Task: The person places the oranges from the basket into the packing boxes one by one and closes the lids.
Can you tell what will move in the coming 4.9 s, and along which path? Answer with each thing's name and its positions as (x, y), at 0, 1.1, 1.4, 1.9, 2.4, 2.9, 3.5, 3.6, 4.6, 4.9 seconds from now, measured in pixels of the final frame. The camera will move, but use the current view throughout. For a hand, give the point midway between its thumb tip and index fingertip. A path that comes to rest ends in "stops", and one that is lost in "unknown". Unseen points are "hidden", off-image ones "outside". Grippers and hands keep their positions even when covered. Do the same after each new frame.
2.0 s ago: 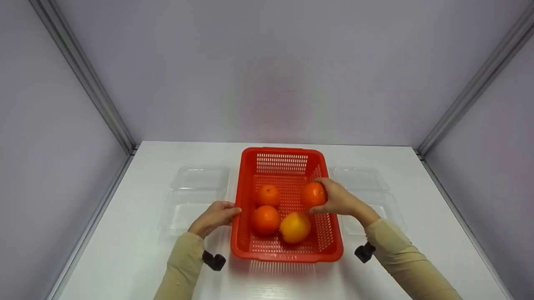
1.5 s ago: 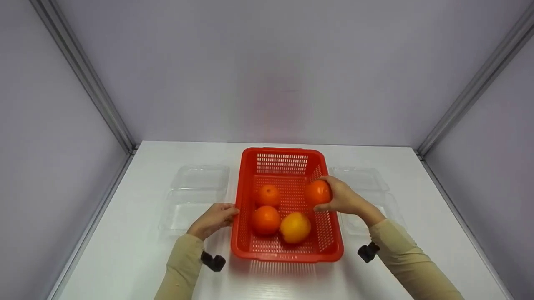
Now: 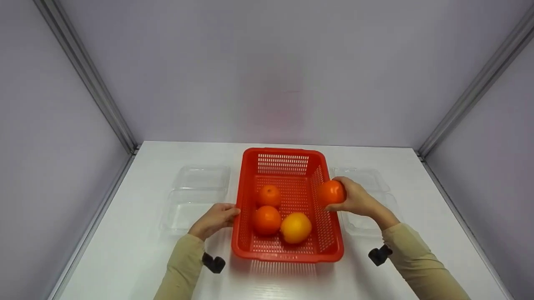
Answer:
small orange: (331, 193) (343, 196) (346, 197) (349, 200) (354, 203) (357, 205) (360, 208) stops
right hand: (328, 193) (341, 195) (343, 196) (347, 198) (351, 201) (354, 203) (356, 205) stops

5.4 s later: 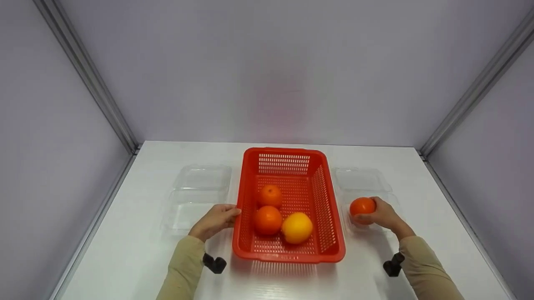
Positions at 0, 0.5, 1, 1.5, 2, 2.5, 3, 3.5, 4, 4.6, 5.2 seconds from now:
right hand: (360, 207) (360, 208) (357, 207) (356, 205) (356, 202) (356, 203) (357, 203) (362, 199) (364, 198) (363, 195) (360, 192)

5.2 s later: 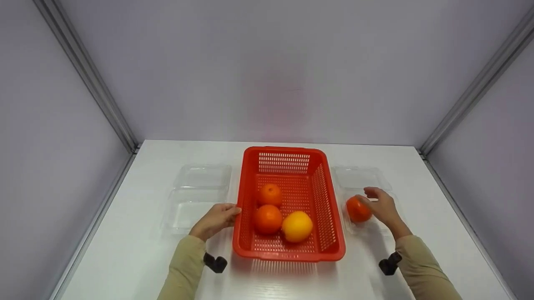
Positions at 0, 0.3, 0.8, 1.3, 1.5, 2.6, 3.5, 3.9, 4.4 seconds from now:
right hand: (360, 190) (356, 189) (351, 189) (345, 188) (343, 188) (330, 185) (318, 184) (312, 184) (305, 183)

